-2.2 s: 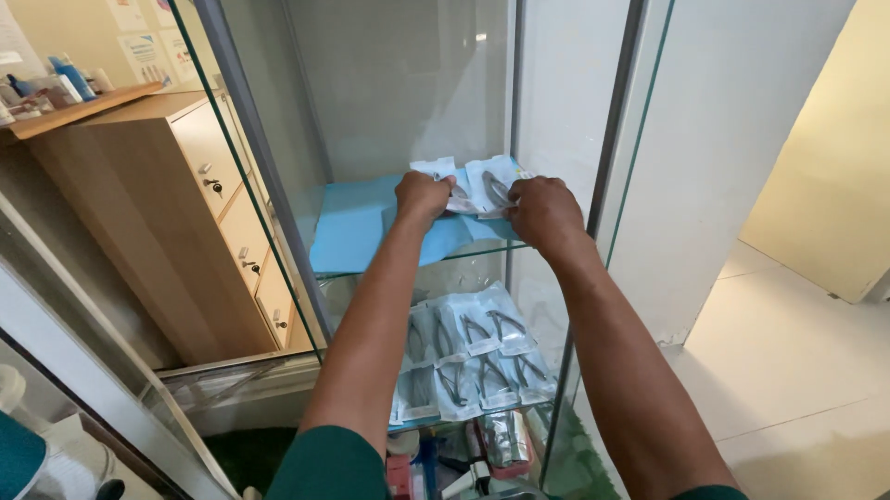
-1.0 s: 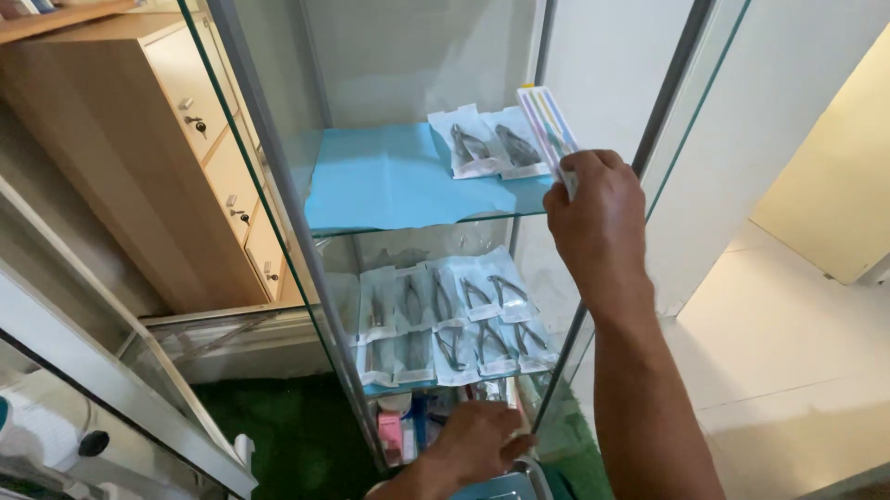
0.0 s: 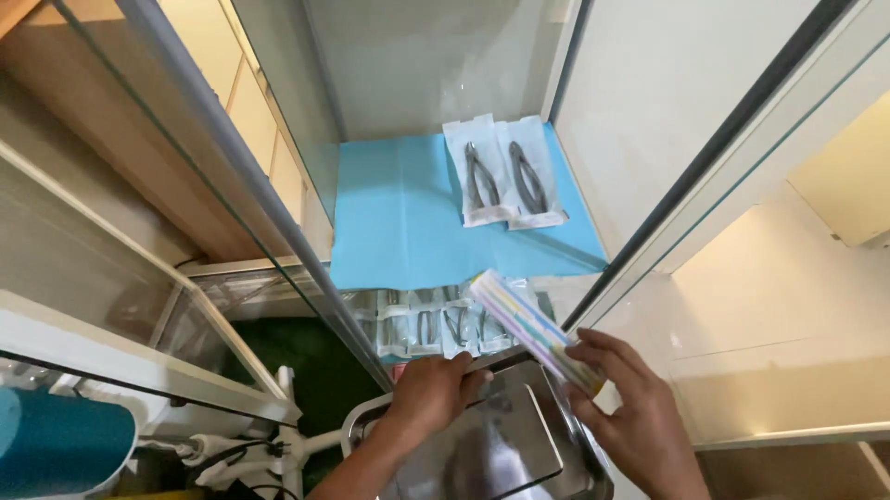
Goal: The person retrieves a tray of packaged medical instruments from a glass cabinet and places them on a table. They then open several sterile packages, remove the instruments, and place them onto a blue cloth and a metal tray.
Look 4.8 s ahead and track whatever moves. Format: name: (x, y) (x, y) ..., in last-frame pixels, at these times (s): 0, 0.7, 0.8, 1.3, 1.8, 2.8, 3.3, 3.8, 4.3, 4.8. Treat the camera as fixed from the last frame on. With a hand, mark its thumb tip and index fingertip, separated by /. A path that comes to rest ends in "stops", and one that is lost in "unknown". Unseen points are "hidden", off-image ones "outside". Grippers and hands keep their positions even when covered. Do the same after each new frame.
pouched dental forceps (slimmer): (478, 172) (478, 172) (478, 172) (478, 172) (478, 172) (478, 172) (478, 172) (481, 160) (499, 157) (502, 156)
pouched dental forceps (thicker): (528, 174) (528, 174) (528, 174) (528, 174) (525, 172) (530, 157) (548, 142) stops
flat pack with colored stripes: (540, 337) (531, 356) (535, 346) (481, 360) (456, 259) (424, 259) (434, 277) (425, 299) (415, 302) (417, 338)
stainless steel tray: (480, 451) (521, 467) (522, 466) (510, 414) (474, 286) (463, 274) (476, 295) (468, 313) (455, 320) (454, 361)
left hand: (485, 376)/(463, 371) (443, 359)/(445, 365) (437, 362)/(440, 376) (437, 351)/(426, 340) (416, 250)/(402, 259) (382, 268)/(392, 277) (392, 280)/(391, 284) (383, 299)/(383, 307) (375, 303)/(371, 310) (371, 345)/(375, 350)
right hand: (571, 390)/(572, 352) (596, 429)/(565, 367) (597, 420)/(566, 360) (552, 217)/(554, 217) (544, 202)/(557, 199) (548, 196)/(556, 199) (545, 183)/(553, 166) (498, 179)/(518, 175) (510, 183)/(523, 177) (550, 213)/(555, 206)

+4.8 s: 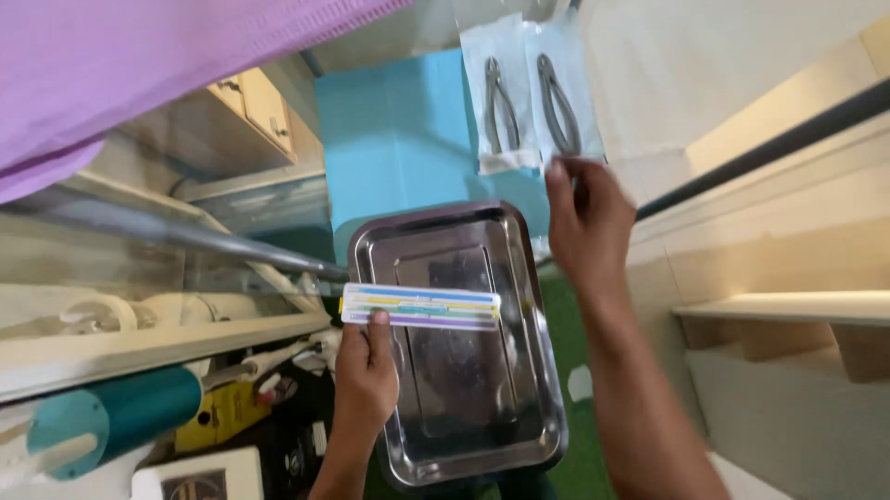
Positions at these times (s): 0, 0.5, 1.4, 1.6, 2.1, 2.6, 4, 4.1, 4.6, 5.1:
flat pack with colored stripes: (421, 307) (370, 498) outside outside outside outside outside outside outside outside
stainless steel tray: (456, 344) outside outside outside outside outside outside outside outside outside
left hand: (380, 316)/(384, 310) (330, 472)/(328, 437) outside outside outside outside unknown
right hand: (552, 174)/(557, 162) outside/(511, 447) outside outside outside outside outside outside outside outside

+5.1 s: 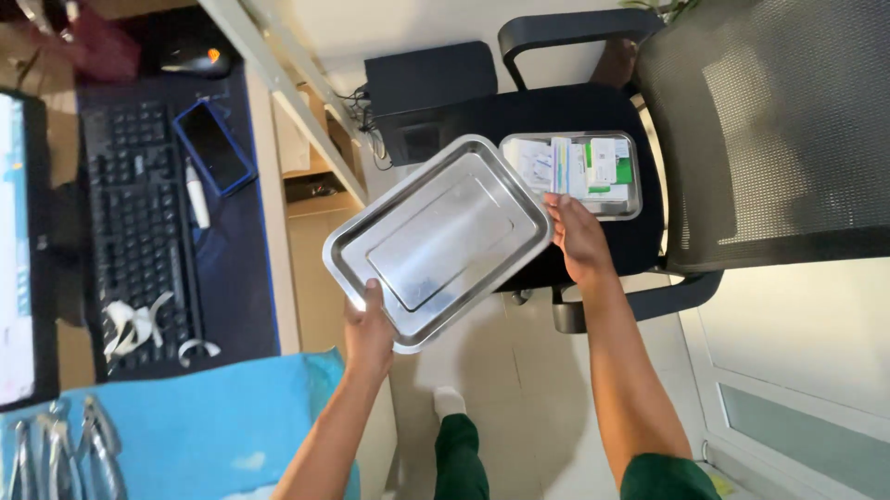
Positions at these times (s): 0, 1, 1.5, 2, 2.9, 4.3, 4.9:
stainless steel tray: (439, 243) outside outside outside outside stops
straight steel dental forceps: (58, 456) (58, 456) (58, 456) (58, 456) (58, 456) (124, 448) outside
left hand: (373, 283)/(373, 270) outside outside outside (51, 494)/(45, 481) (204, 436)/(199, 426) outside
right hand: (569, 196)/(549, 197) outside outside outside outside/(304, 494) outside outside

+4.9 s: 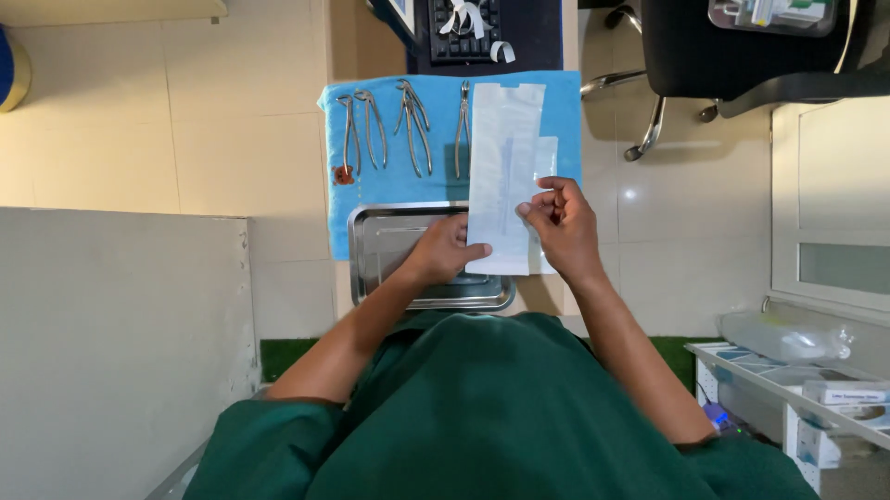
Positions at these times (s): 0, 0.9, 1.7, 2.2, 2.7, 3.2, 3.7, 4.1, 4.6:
white sterilization pouch: (503, 179) (432, 190) (448, 215) (442, 218) (474, 233) (454, 239) (453, 237) (464, 208) (471, 215)
left hand: (490, 248)/(493, 228) (475, 235)/(475, 214) (486, 258)/(483, 230) (481, 259)/(477, 225) (485, 249)/(475, 237) (475, 243)/(456, 219) (472, 233)/(449, 209) (474, 234)/(448, 204) (475, 223)/(446, 197)
right hand: (523, 205)/(538, 186) (492, 263)/(496, 248) (488, 293)/(487, 285) (489, 293)/(493, 288) (485, 292)/(485, 284) (483, 281)/(479, 274) (483, 269)/(482, 258) (485, 260)/(486, 254) (489, 253)/(487, 247)

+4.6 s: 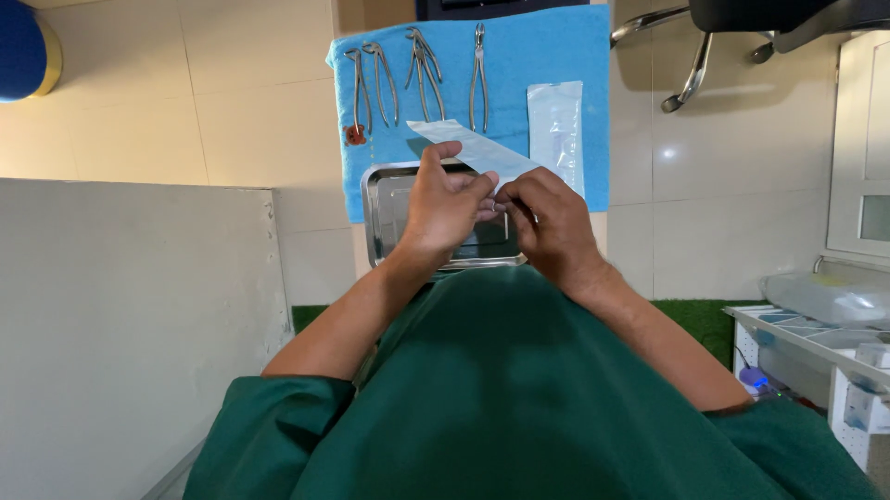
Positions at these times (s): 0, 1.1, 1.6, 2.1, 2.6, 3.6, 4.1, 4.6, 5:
white sterilization pouch: (477, 151) (487, 139) (473, 123) (457, 128) (434, 124) (444, 97) (438, 100) (455, 108) (478, 115)
left hand: (492, 174)/(461, 150) (492, 164)/(456, 130) (491, 169)/(463, 136) (486, 170)/(462, 135) (495, 177)/(459, 133) (501, 177)/(494, 148) (506, 180)/(495, 148) (521, 177)/(504, 147) (547, 176)/(524, 148)
right hand: (505, 205)/(503, 198) (506, 201)/(504, 195) (509, 187)/(507, 174) (509, 189)/(505, 176) (506, 190)/(505, 180) (512, 186)/(513, 178) (522, 188)/(523, 174) (537, 185)/(540, 169) (568, 181)/(572, 157)

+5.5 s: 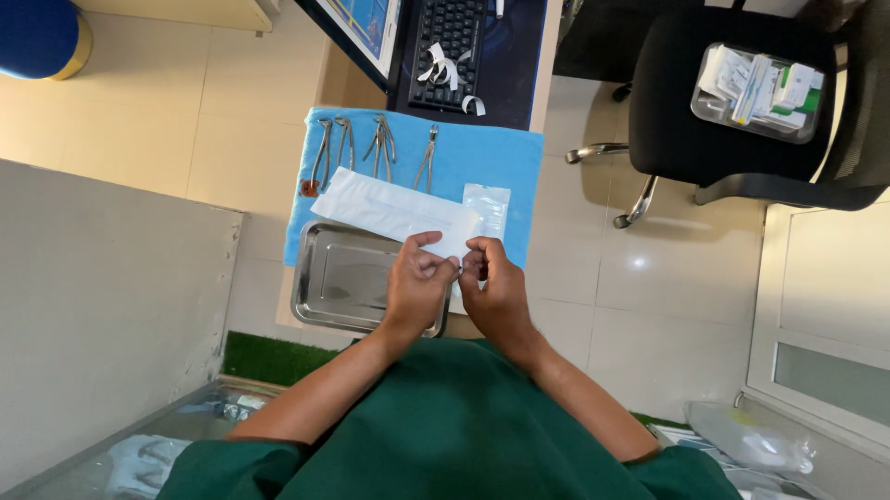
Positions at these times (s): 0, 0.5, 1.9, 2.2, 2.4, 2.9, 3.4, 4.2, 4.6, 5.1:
white sterilization pouch: (396, 212) (399, 193) (420, 190) (439, 204) (436, 206) (434, 211) (437, 213) (433, 208) (433, 215) (440, 216)
left hand: (454, 259)/(439, 236) (463, 232)/(441, 209) (447, 236)/(429, 214) (442, 237)/(424, 215) (442, 240)/(420, 222) (441, 244)/(415, 223) (440, 247)/(412, 224) (429, 244)/(416, 215) (431, 243)/(418, 223) (431, 248)/(420, 224)
right hand: (465, 264)/(470, 245) (468, 236)/(477, 213) (465, 243)/(467, 222) (466, 252)/(455, 232) (462, 257)/(449, 239) (459, 262)/(443, 245) (450, 264)/(439, 240) (460, 265)/(441, 253) (454, 265)/(440, 258) (458, 264)/(449, 266)

